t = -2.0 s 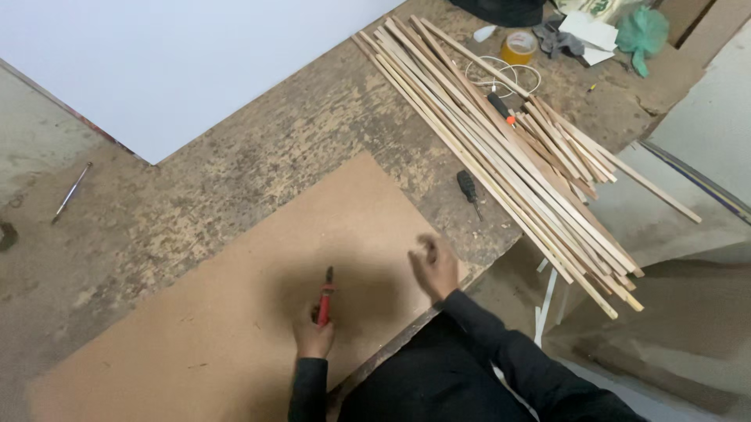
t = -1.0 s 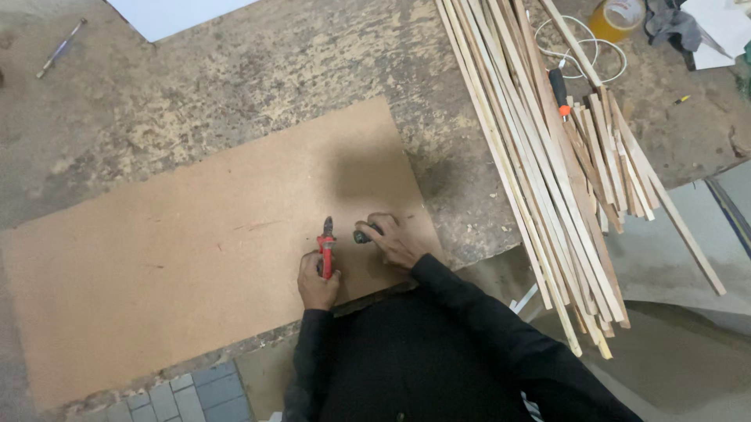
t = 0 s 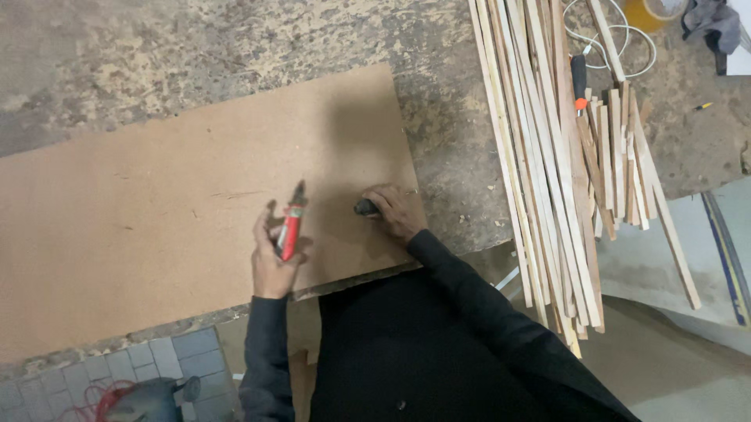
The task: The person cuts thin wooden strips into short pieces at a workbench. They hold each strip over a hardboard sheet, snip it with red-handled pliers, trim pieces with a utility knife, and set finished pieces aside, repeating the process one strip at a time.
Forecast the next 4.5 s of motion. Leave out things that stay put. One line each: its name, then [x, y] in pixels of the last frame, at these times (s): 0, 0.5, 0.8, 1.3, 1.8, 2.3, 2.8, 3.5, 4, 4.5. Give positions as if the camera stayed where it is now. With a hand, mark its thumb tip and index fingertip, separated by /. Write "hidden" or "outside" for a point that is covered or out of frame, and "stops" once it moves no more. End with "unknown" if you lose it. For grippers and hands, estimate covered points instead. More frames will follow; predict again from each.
red-handled pliers: [292, 219] [270, 229] [320, 218] [302, 225] [290, 219] [350, 225] [270, 227] [292, 229] [326, 208] [345, 181]
left hand: [311, 257]/[277, 214] [325, 242]/[287, 222] [351, 244]/[311, 213] [328, 247]/[286, 219] [320, 243]/[276, 216] [357, 255]/[335, 223] [322, 247]/[297, 232] [327, 249]/[286, 225] [350, 242]/[310, 206] [357, 215]/[335, 164]
right hand: [364, 213]/[362, 191] [369, 219]/[362, 199] [380, 210]/[374, 190] [377, 218]/[374, 198] [376, 219]/[377, 199] [373, 213]/[365, 194] [373, 216]/[364, 198] [373, 218]/[364, 198] [380, 208]/[371, 189] [364, 206]/[361, 185]

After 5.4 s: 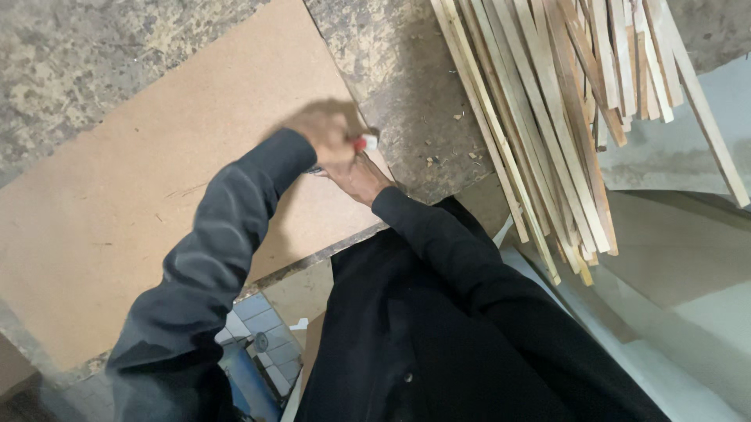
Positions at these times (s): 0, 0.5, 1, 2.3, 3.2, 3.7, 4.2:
red-handled pliers: [361, 144] [358, 135] [306, 145] [283, 218] [353, 244] [362, 240] [372, 248]
black-handled screwdriver: hidden hidden [319, 179] [342, 205] [369, 211] stops
left hand: [348, 137]/[348, 133] [340, 147]/[352, 123] [309, 183]/[301, 131] [294, 254]/[289, 214] [338, 275]/[359, 241] [347, 274]/[366, 238] [348, 272]/[367, 240]
right hand: [316, 172]/[311, 155] [316, 172]/[315, 154] [320, 191]/[308, 166] [348, 213]/[344, 195] [386, 214]/[376, 207] [386, 212]/[377, 206] [378, 217]/[375, 205]

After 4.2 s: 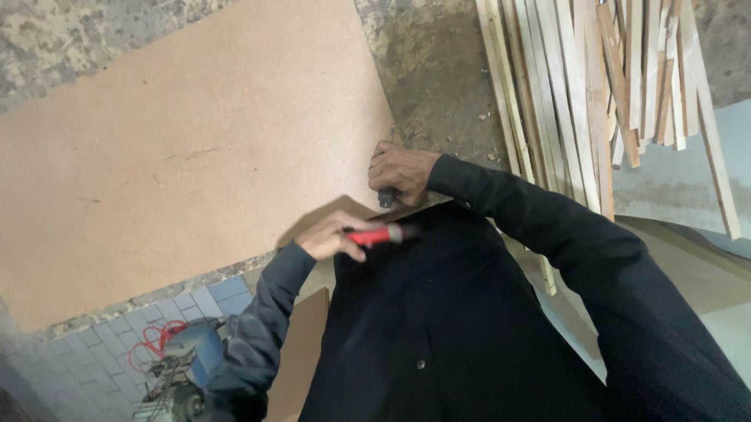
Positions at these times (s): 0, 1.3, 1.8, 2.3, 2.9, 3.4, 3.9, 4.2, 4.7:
red-handled pliers: [383, 236] [342, 218] [368, 159] [377, 155] [370, 151] [373, 150] [373, 148] [371, 151] [393, 194]
black-handled screwdriver: [386, 196] [385, 192] [439, 122] [421, 121] [419, 142] [420, 142] [419, 143] [429, 142] [468, 193]
left hand: [355, 257]/[378, 227] [333, 246]/[340, 212] [347, 198]/[350, 178] [372, 174]/[366, 170] [362, 181]/[364, 174] [361, 166]/[353, 161] [364, 169]/[360, 162] [366, 187]/[378, 170] [377, 199]/[389, 186]
right hand: [393, 204]/[392, 191] [387, 207]/[383, 184] [417, 126]/[426, 117] [402, 129]/[410, 121] [401, 156]/[407, 138] [402, 154]/[410, 138] [400, 155]/[408, 139] [407, 154]/[413, 138] [445, 211]/[451, 202]

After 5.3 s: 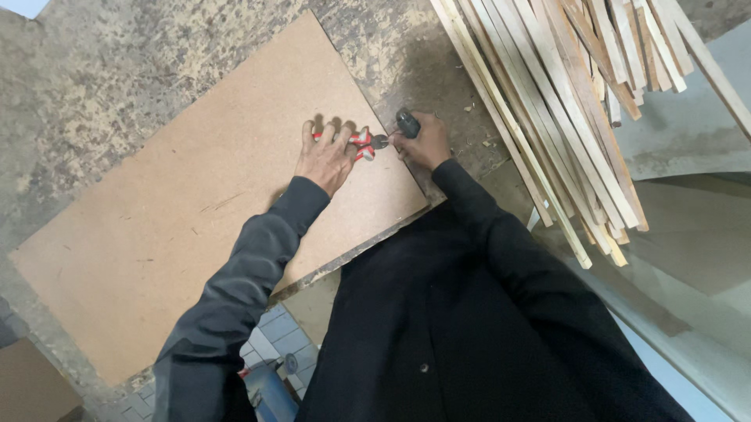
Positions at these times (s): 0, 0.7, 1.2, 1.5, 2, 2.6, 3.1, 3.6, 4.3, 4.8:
red-handled pliers: [359, 143] [366, 159] [366, 161] [370, 158] [349, 136] [449, 217] [304, 191] [285, 197] [152, 144] [283, 124]
black-handled screwdriver: [407, 124] [409, 122] [409, 122] [408, 120] [410, 123] [501, 187] [321, 132] [300, 112] stops
left hand: [349, 153]/[344, 150] [357, 172]/[352, 169] [372, 190]/[369, 183] [357, 171]/[350, 164] [365, 177]/[375, 165] [422, 230]/[425, 225] [319, 219]/[318, 193] [295, 228]/[290, 197] [211, 148]/[163, 143] [283, 152]/[224, 135]
right hand: [389, 137]/[393, 129] [392, 134]/[395, 129] [390, 134]/[395, 128] [388, 136]/[393, 126] [390, 134]/[397, 127] [484, 211]/[488, 199] [336, 133]/[307, 116] [315, 113]/[281, 100] [308, 103]/[292, 83] [307, 105]/[288, 86]

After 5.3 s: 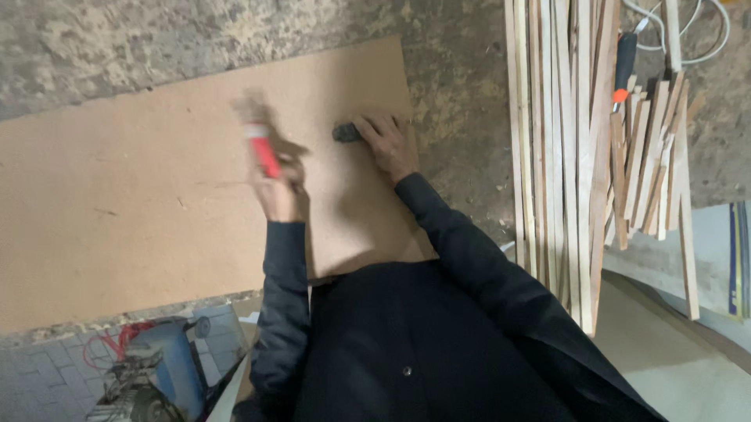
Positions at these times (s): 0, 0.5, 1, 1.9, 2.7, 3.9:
red-handled pliers: [259, 141] [337, 148] [325, 160] [264, 252] [298, 258] [316, 250]
black-handled screwdriver: [349, 132] [353, 129] [480, 93] [628, 150] [353, 257] [351, 262]
short thin wooden strip: hidden hidden [438, 171] [546, 155] [316, 253] [320, 257]
left hand: [307, 160]/[294, 140] [345, 177]/[324, 133] [344, 193]/[309, 151] [280, 290]/[274, 254] [291, 287]/[286, 268] [307, 258]/[307, 249]
right hand: [359, 133]/[350, 113] [366, 130]/[354, 105] [467, 78]/[509, 69] [589, 170]/[606, 144] [357, 259]/[348, 250] [348, 261]/[347, 255]

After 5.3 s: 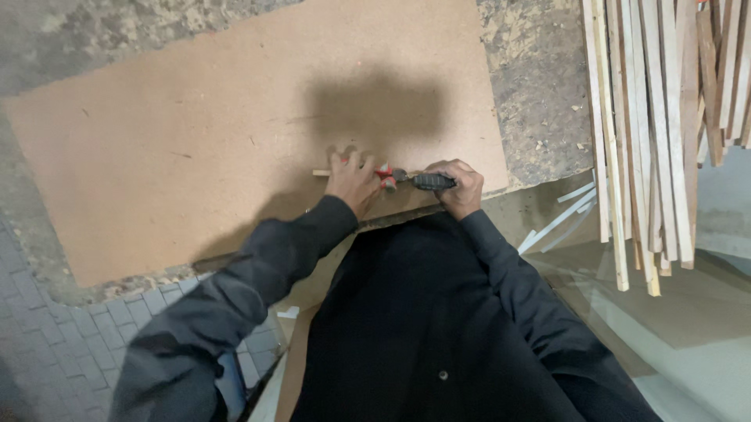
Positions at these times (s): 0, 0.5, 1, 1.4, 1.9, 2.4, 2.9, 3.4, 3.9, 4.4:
red-handled pliers: [383, 176] [388, 192] [379, 179] [383, 170] [387, 190] [395, 217] [382, 187] [381, 193] [383, 187] [385, 186]
left hand: [377, 193]/[368, 189] [374, 215]/[373, 202] [372, 195]/[372, 189] [378, 192]/[377, 182] [384, 218]/[387, 211] [381, 224]/[385, 219] [363, 228]/[372, 198] [366, 228]/[378, 205] [363, 223]/[372, 200] [370, 232]/[378, 206]

